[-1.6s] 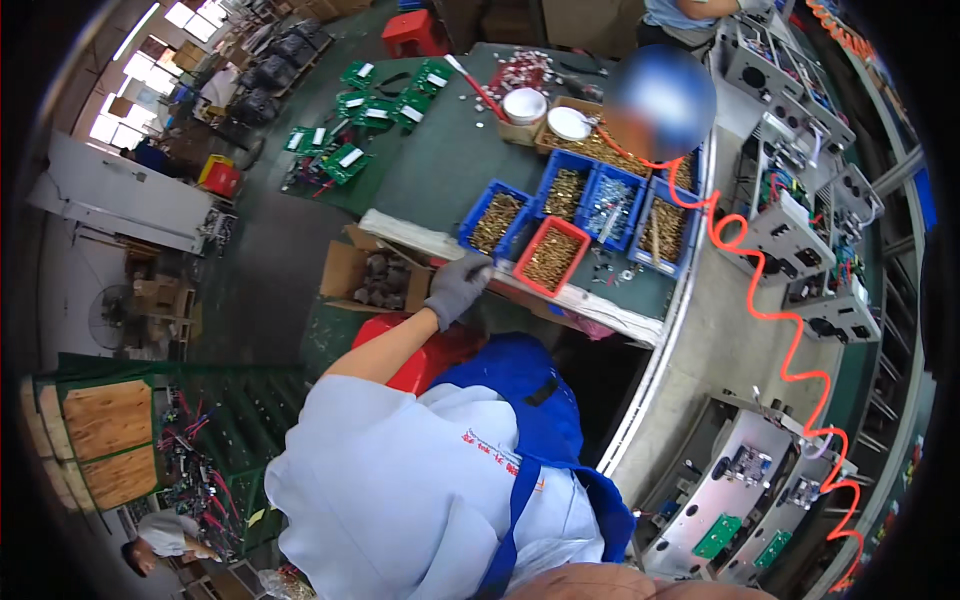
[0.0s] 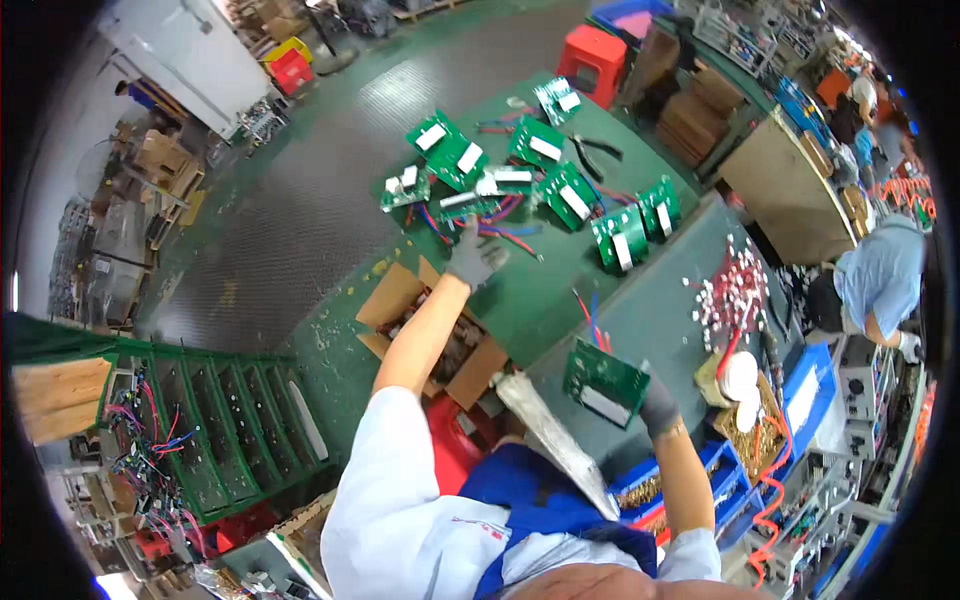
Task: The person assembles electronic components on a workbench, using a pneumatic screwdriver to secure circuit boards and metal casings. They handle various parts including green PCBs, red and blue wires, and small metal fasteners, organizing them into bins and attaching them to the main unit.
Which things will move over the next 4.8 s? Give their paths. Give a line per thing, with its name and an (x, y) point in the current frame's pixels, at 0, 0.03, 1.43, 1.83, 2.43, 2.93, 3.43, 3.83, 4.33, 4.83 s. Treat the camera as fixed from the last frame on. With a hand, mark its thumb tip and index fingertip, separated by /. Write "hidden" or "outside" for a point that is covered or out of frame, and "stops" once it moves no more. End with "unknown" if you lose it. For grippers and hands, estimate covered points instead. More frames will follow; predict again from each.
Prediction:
green circuit board with red and blue wires: (606, 382) (609, 384) outside outside outside stops
green circuit board with red and blue wires: (466, 206) (464, 205) outside (697, 571) outside outside outside outside outside outside
left hand: (489, 240)/(506, 248) (469, 220)/(484, 228) (681, 593)/(679, 589) (710, 553)/(707, 550) (692, 594)/(696, 584) outside outside outside outside outside
right hand: (609, 378)/(595, 372) (613, 379)/(601, 374) outside outside outside outside outside outside outside outside

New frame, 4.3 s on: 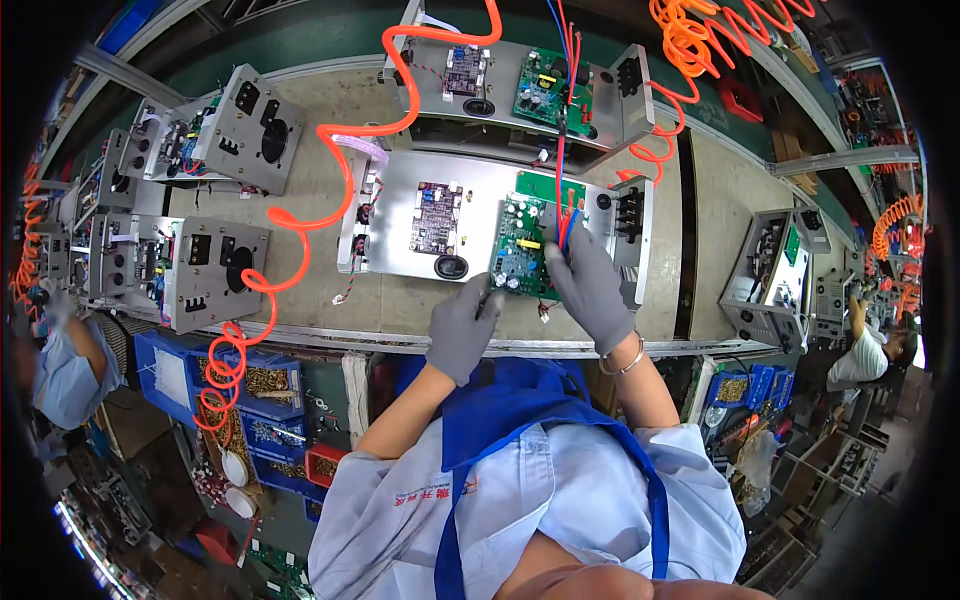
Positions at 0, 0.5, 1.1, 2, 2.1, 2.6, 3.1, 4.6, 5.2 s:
pneumatic screwdriver: hidden hidden hidden (687, 276) (718, 292) (574, 531) (632, 528) (662, 285) (628, 256)
left hand: (500, 299)/(490, 282) (495, 291)/(483, 272) (493, 288)/(478, 270) (350, 504)/(330, 497) (347, 503)/(331, 497) (329, 510)/(328, 505) (331, 500)/(332, 494) (498, 264)/(500, 264) (499, 263)/(504, 265)
right hand: (554, 251)/(555, 233) (546, 234)/(551, 224) (572, 254)/(581, 215) (663, 248)/(667, 237) (694, 255)/(696, 239) (631, 490)/(655, 448) (639, 508)/(659, 459) (614, 288)/(631, 259) (583, 274)/(578, 235)

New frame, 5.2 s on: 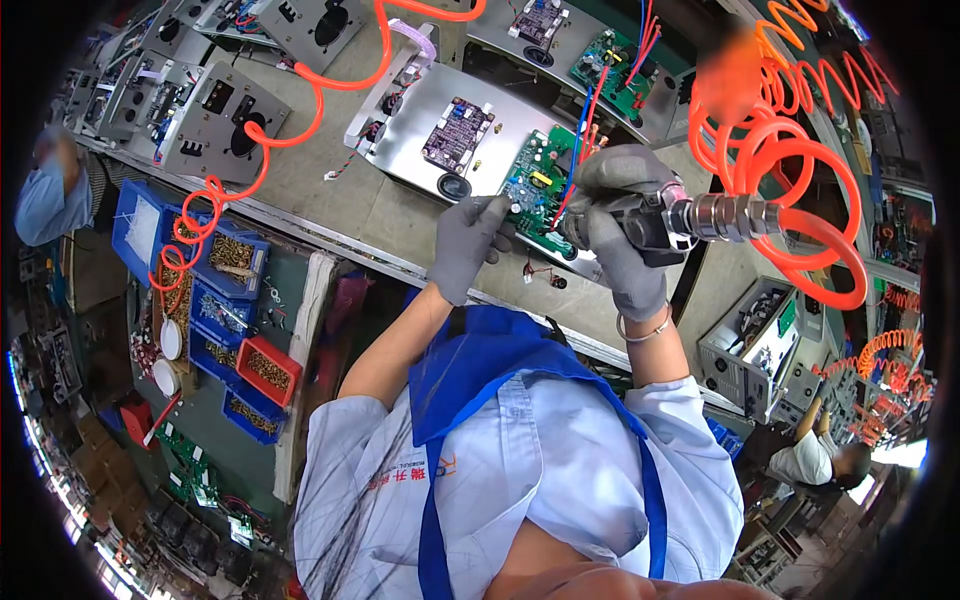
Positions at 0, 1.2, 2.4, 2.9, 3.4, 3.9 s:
pneumatic screwdriver: (642, 222) (750, 322) (704, 178) (668, 168) (698, 162) (667, 251)
left hand: (504, 201)/(507, 208) (522, 233)/(536, 224) (533, 145)/(545, 139) (525, 146)/(539, 139) (526, 141)/(539, 133) (518, 139)/(529, 131)
right hand: (591, 217)/(601, 172) (748, 342)/(790, 274) (686, 172)/(701, 126) (632, 161)/(652, 121) (656, 166)/(660, 125) (659, 260)/(665, 254)

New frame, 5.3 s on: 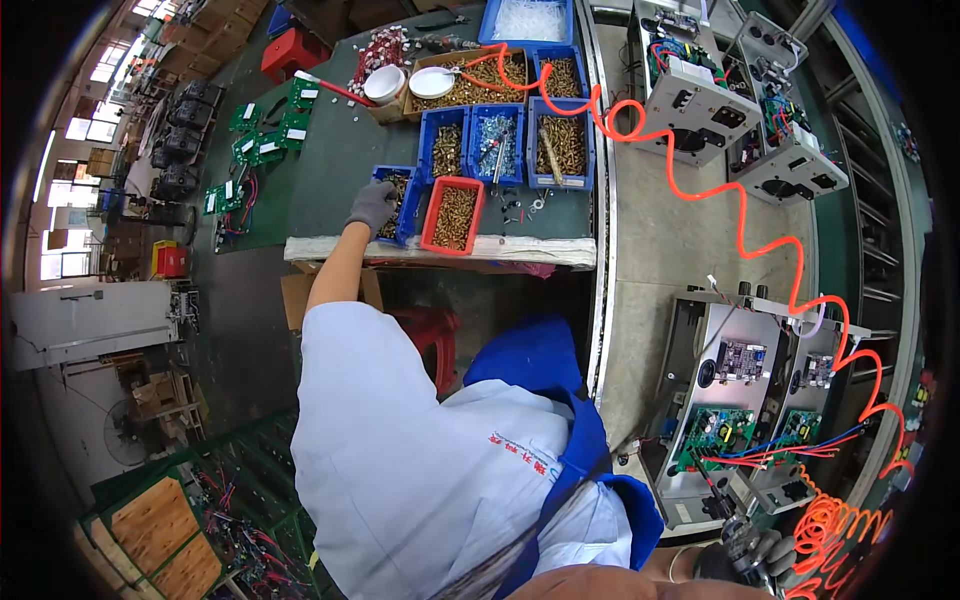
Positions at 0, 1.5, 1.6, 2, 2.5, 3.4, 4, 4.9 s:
pneumatic screwdriver: (742, 543) (709, 593) (718, 596) outside (779, 599) (810, 568) (816, 518) (834, 489)
left hand: (391, 202)/(393, 193) (425, 176)/(423, 172) (480, 193)/(489, 188) (757, 439)/(748, 445) (827, 441)/(814, 448) (831, 425)/(834, 412) (770, 422)/(787, 418) (772, 417)/(789, 414)
right hand: (761, 588)/(767, 580) outside outside outside outside (797, 592)/outside (821, 491)/(836, 496) (839, 471)/(850, 469)

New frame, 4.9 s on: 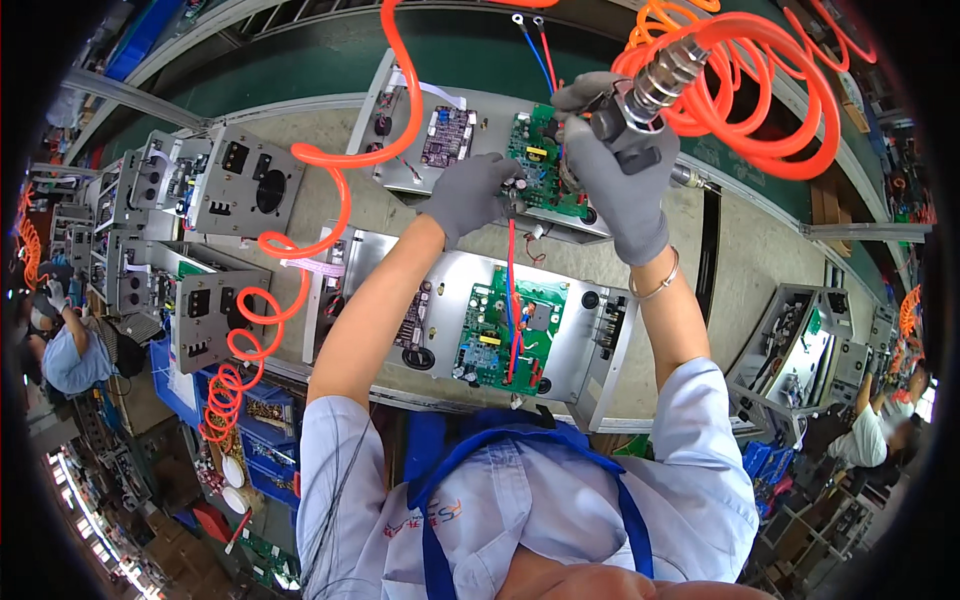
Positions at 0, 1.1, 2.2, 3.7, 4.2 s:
pneumatic screwdriver: (618, 123) (617, 110) (751, 218) (646, 63) (625, 54)
left hand: (518, 205)/(518, 172) (516, 198)/(514, 164) (509, 138)/(528, 139) (525, 125)/(522, 115) (525, 124)/(522, 114)
right hand: (577, 120)/(581, 83) (576, 115)/(575, 65) (775, 219)/(823, 162) (610, 58)/(618, 21) (592, 49)/(592, 14)

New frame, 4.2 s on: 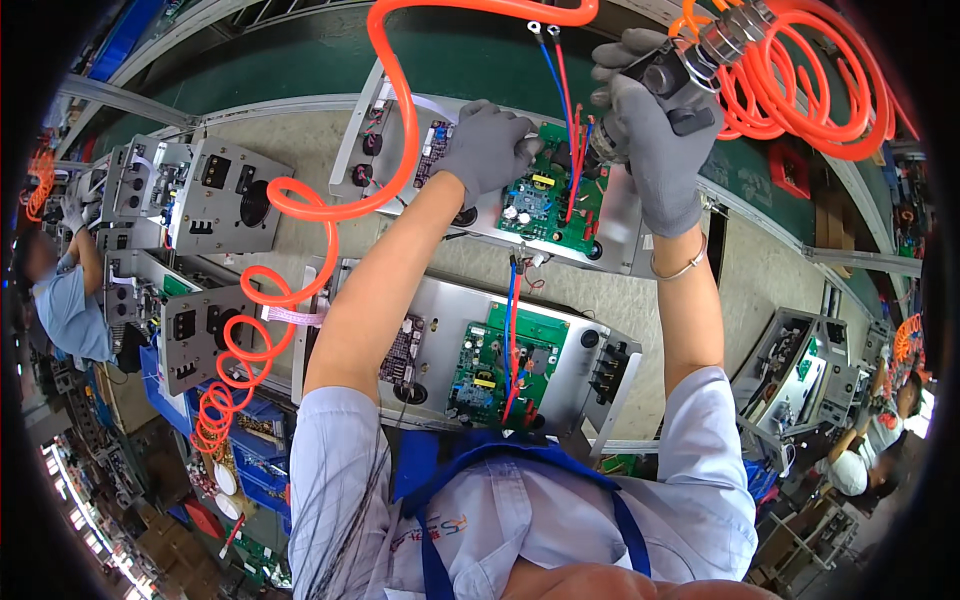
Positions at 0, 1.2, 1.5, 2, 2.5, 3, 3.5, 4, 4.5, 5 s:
pneumatic screwdriver: (660, 90) (696, 217) (678, 232) (647, 180) (720, 277) (570, 587) (589, 598) (640, 565) (688, 479) (690, 157)
left hand: (531, 144)/(529, 132) (534, 143)/(528, 131) (535, 143)/(527, 132) (518, 128)/(515, 98) (344, 469)/(324, 460) (322, 488)/(317, 480) (291, 526)/(298, 528) (302, 468)/(302, 477) (424, 269)/(460, 271) (461, 238)/(485, 225)
right hand: (623, 81)/(625, 37) (649, 194)/(677, 139) (633, 214)/(653, 162) (591, 194)/(590, 150) (748, 257)/(734, 207) outside outside (689, 590)/(748, 574) (721, 509)/(819, 475) (641, 114)/(665, 67)

